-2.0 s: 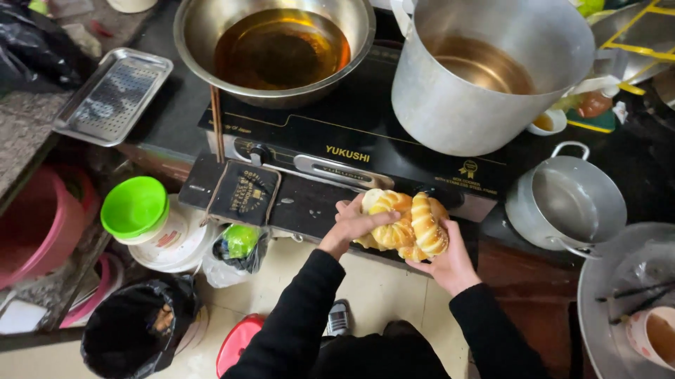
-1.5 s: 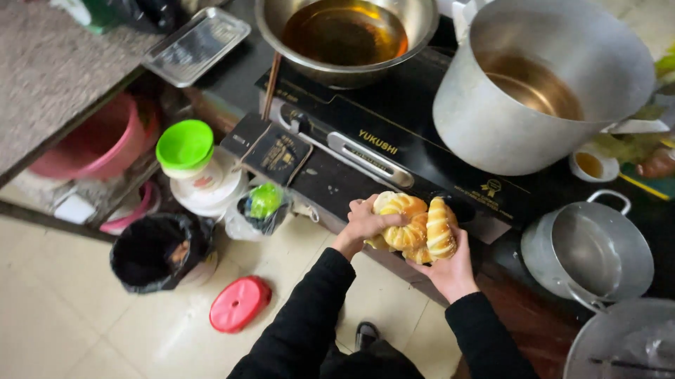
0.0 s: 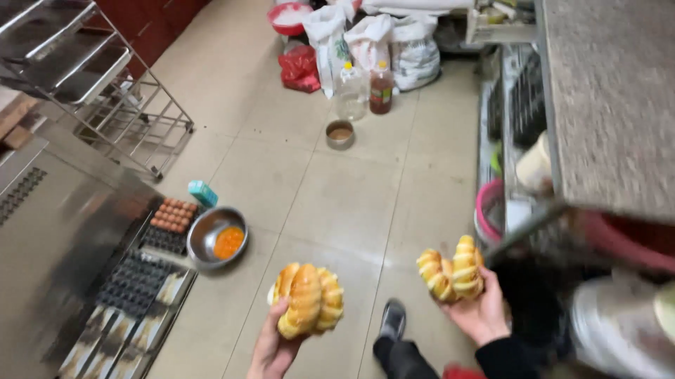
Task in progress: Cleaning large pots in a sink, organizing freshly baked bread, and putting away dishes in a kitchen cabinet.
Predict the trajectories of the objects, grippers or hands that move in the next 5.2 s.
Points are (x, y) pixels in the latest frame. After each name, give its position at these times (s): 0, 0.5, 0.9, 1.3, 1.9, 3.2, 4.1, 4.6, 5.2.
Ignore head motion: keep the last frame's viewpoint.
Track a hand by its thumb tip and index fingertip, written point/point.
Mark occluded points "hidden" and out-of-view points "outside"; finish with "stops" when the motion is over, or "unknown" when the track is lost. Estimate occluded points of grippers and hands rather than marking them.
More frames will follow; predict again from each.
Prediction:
bunch of golden croissant rolls: (307, 300) (330, 131) (375, 29) outside outside outside outside outside hidden
bunch of striped croissant rolls: (451, 272) (448, 117) (483, 67) (479, 27) (468, 8) (437, 30) (433, 26) (396, 15) (415, 25)
left hand: (286, 302)/(303, 285) (313, 129)/(321, 132) (363, 24)/(370, 34) outside outside (423, 6)/(424, 18) outside/(420, 10) outside outside
right hand: (478, 268)/(457, 260) (464, 81)/(450, 88) (494, 20)/(482, 31) outside outside outside/(440, 6) outside/(435, 3) outside/(433, 8) outside

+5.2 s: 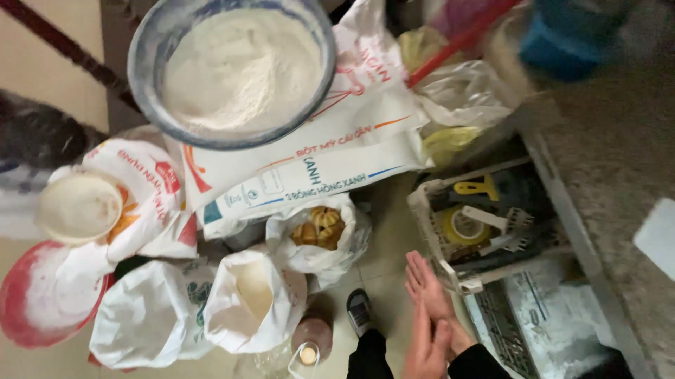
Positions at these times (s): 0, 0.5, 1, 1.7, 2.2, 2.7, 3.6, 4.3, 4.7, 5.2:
left hand: (442, 320)/(421, 295) outside unknown
right hand: (423, 270)/(412, 254) outside outside unknown

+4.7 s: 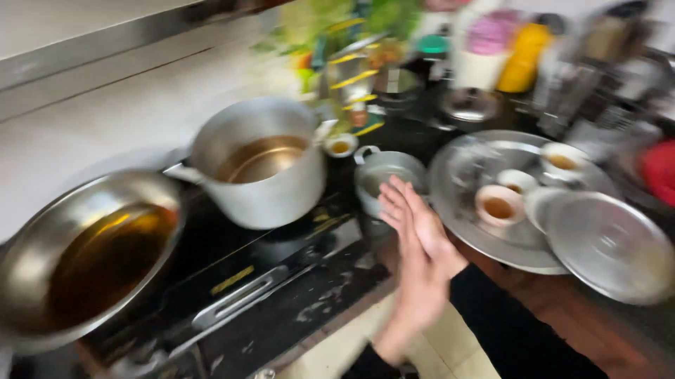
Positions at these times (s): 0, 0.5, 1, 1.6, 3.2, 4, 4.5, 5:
left hand: (439, 240)/(413, 208) outside unknown
right hand: (417, 199)/(395, 178) outside unknown

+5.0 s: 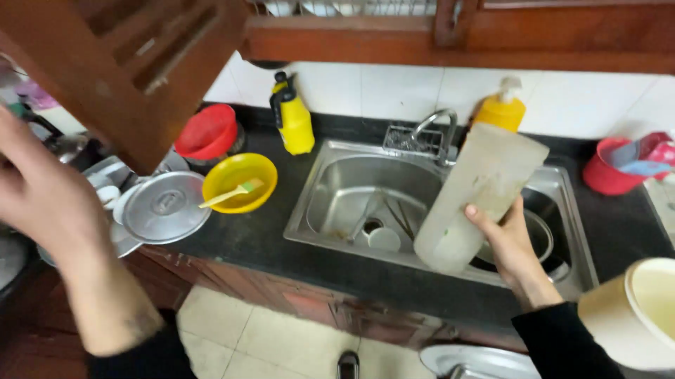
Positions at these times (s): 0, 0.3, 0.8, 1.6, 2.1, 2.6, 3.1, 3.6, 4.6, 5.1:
louvered wooden cabinet door: (132, 63) (161, 80) (321, 52) (321, 52) (321, 52) (321, 52) (321, 52) hidden hidden hidden
tall translucent plastic cup: (480, 198) (483, 254) (464, 248) (463, 211) (460, 219) stops
cream plastic bucket: (636, 316) (636, 316) (636, 316) (673, 318) (672, 328) (657, 319) (629, 269) (583, 235) (553, 222) (561, 226)
left hand: (21, 121)/(6, 105) (121, 116)/(112, 81) (391, 128)/(379, 94) (447, 199)/(451, 190) (450, 204)/(437, 197) (505, 258)/(508, 255) (561, 282)/(555, 240) (528, 266)/(512, 224) (511, 264)/(489, 224) (517, 268)/(495, 223)
right hand: (472, 210)/(490, 187) (470, 265)/(495, 244) (435, 268)/(486, 240) outside outside outside outside (655, 259)/(672, 269) (616, 222)/(639, 236) (629, 222)/(650, 235)

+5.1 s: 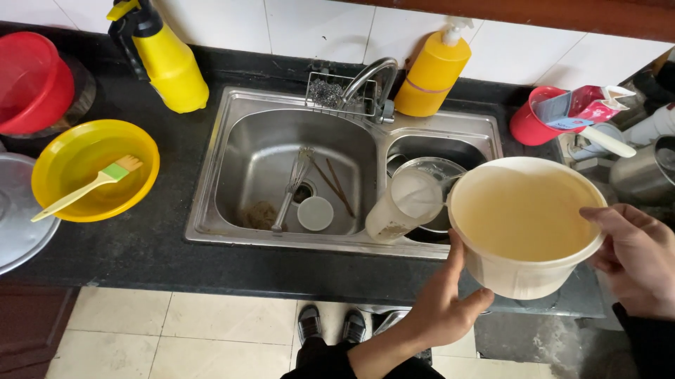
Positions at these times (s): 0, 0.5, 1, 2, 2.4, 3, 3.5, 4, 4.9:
cream plastic bucket: (525, 226) (531, 229) (532, 226) (534, 220) (535, 219) (537, 217) (539, 213) (542, 210) (542, 206)
left hand: (486, 293)/(453, 221) (494, 296)/(459, 226) (497, 297)/(464, 224) (500, 281)/(475, 213) (495, 277)/(476, 214) (500, 278)/(473, 218) (503, 276)/(476, 212) (504, 274)/(475, 210) (501, 270)/(471, 210)
right hand: (583, 210)/(604, 228) (593, 205)/(617, 230) (597, 201)/(624, 226) (599, 192)/(631, 220) (600, 191)/(625, 219) (609, 187)/(627, 215) (610, 185)/(625, 214) (611, 182)/(625, 208) (607, 179)/(627, 202)

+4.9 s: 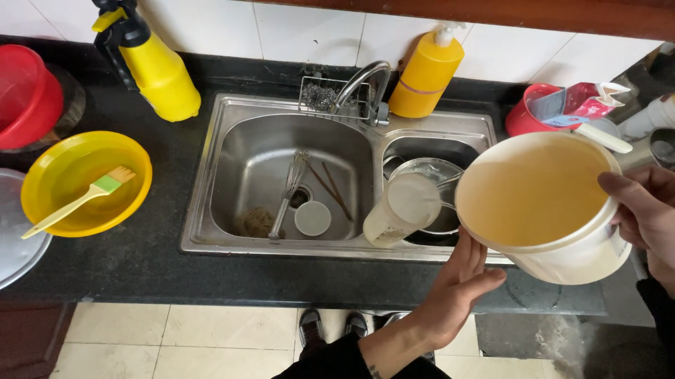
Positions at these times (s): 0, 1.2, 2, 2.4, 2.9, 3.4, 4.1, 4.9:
cream plastic bucket: (541, 206) (537, 204) (537, 202) (538, 201) (536, 202) (539, 216) (555, 273) (566, 279)
left hand: (503, 273)/(470, 212) (498, 268)/(472, 205) (497, 265)/(472, 202) (497, 267)/(472, 204) (498, 266)/(472, 203) (510, 275)/(486, 207) (505, 326)/(498, 308) (372, 261)/(363, 234)
right hand: (605, 177)/(626, 200) (598, 173)/(609, 191) (599, 168)/(610, 188) (597, 169)/(608, 187) (596, 168)/(606, 187) (602, 204)/(626, 230) (603, 305)/(612, 319) (500, 318)/(505, 320)

